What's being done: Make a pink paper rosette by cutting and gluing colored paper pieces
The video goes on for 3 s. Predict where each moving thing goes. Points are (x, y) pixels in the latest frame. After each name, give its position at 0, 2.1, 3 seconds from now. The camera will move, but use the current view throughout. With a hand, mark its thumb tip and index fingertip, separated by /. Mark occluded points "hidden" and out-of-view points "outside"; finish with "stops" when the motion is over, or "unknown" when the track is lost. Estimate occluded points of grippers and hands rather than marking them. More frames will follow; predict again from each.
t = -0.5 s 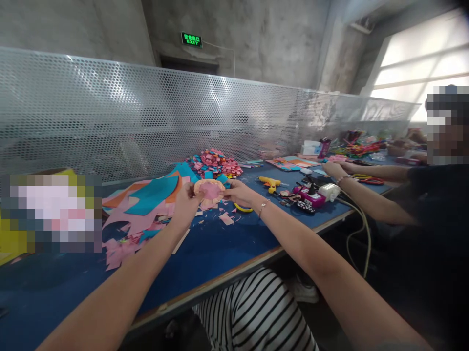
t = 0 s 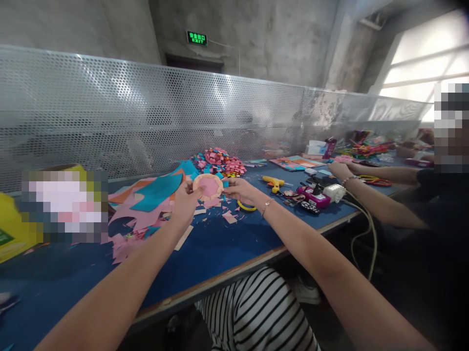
round pink and peach paper rosette: (208, 187) (208, 212) (208, 212)
large blue paper sheet: (156, 191) (180, 176) hidden
scissors with yellow and red handles: (246, 205) (250, 201) (240, 185)
left hand: (205, 186)/(199, 186) (169, 188)/(173, 182) unknown
right hand: (222, 191)/(220, 182) (245, 201)/(247, 191) (239, 183)/(241, 177)

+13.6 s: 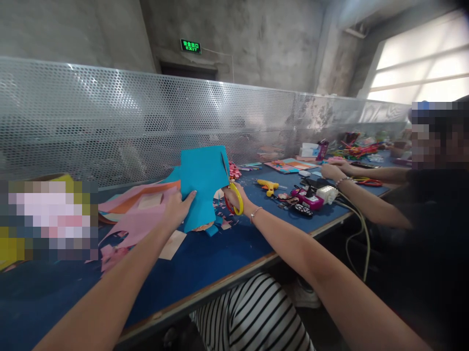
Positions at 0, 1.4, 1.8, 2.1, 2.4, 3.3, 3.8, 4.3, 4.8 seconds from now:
large blue paper sheet: (203, 183) (207, 188) (209, 190) (209, 190) (209, 189) (210, 192) (170, 182) (173, 207) (171, 209)
scissors with yellow and red handles: hidden (234, 186) (236, 187) (237, 187) (238, 187) (241, 186) (243, 185) (245, 193) (244, 192)

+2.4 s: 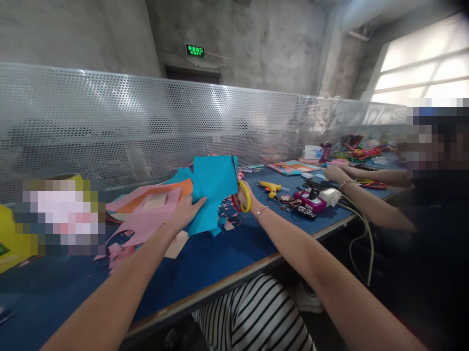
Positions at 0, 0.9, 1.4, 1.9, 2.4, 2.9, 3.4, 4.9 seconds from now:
large blue paper sheet: (213, 190) (215, 193) (176, 183) (178, 207) (177, 209) (162, 206) stops
scissors with yellow and red handles: (241, 188) (245, 187) (246, 187) (248, 194) (247, 193) (242, 190) (234, 194) (227, 197)
small blue paper strip: hidden hidden (235, 203) (235, 203) (235, 203) (222, 193) (213, 199) (201, 183)
left hand: (207, 197)/(203, 200) (210, 200)/(206, 204) (175, 192)/(174, 189) (173, 195)/(158, 188) (182, 197)/(178, 188) (213, 199)/(210, 192) (212, 200)/(207, 197) (196, 187)/(192, 186)

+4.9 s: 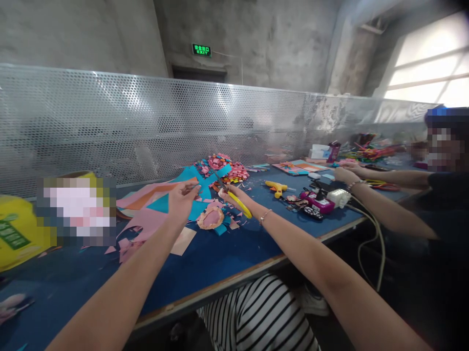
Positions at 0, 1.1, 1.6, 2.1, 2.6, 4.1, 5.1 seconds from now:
scissors with yellow and red handles: (232, 196) (229, 197) (233, 195) (254, 196) (258, 204) stops
small blue paper strip: (207, 181) (204, 182) (204, 182) (207, 185) (219, 199) stops
short blue paper piece: (224, 171) (220, 170) hidden hidden hidden (244, 205) (232, 191)
left hand: (202, 186)/(198, 184) (200, 185)/(196, 183) (200, 185)/(197, 183) (199, 188)/(197, 186) (209, 199)/(209, 198) stops
right hand: (218, 196)/(223, 196) (218, 194)/(222, 196) (225, 194)/(226, 198) (250, 195)/(254, 188) (240, 203)/(232, 199) (231, 189)/(245, 195) (235, 185)/(242, 186)

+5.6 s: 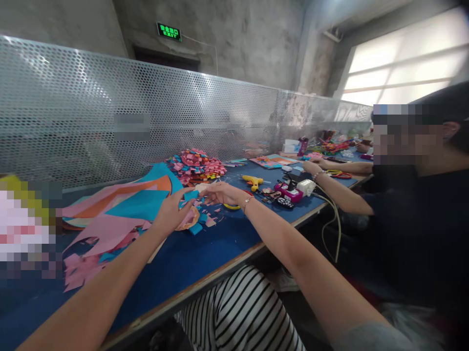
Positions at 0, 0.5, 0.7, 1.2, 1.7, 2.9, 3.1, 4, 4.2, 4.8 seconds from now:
yellow hot glue gun: (253, 181) (250, 180) (251, 181) (247, 166) (226, 161) (211, 171) (212, 170) (233, 172) (247, 178) (247, 183)
small blue paper strip: (191, 196) (189, 198) (187, 195) (178, 190) hidden (186, 192) (186, 191) (180, 191) (182, 190) (188, 201)
left hand: (195, 199)/(195, 191) (194, 199)/(197, 191) (193, 198)/(195, 188) (186, 192)/(186, 190) unknown
right hand: (206, 191)/(202, 196) (251, 181)/(256, 176) (249, 186)/(256, 181) (248, 172)/(247, 173) (221, 173)/(231, 166) (218, 179)/(220, 172) (218, 179)/(219, 171) (234, 174)/(234, 179) (241, 181)/(241, 180) (196, 200)/(189, 199)

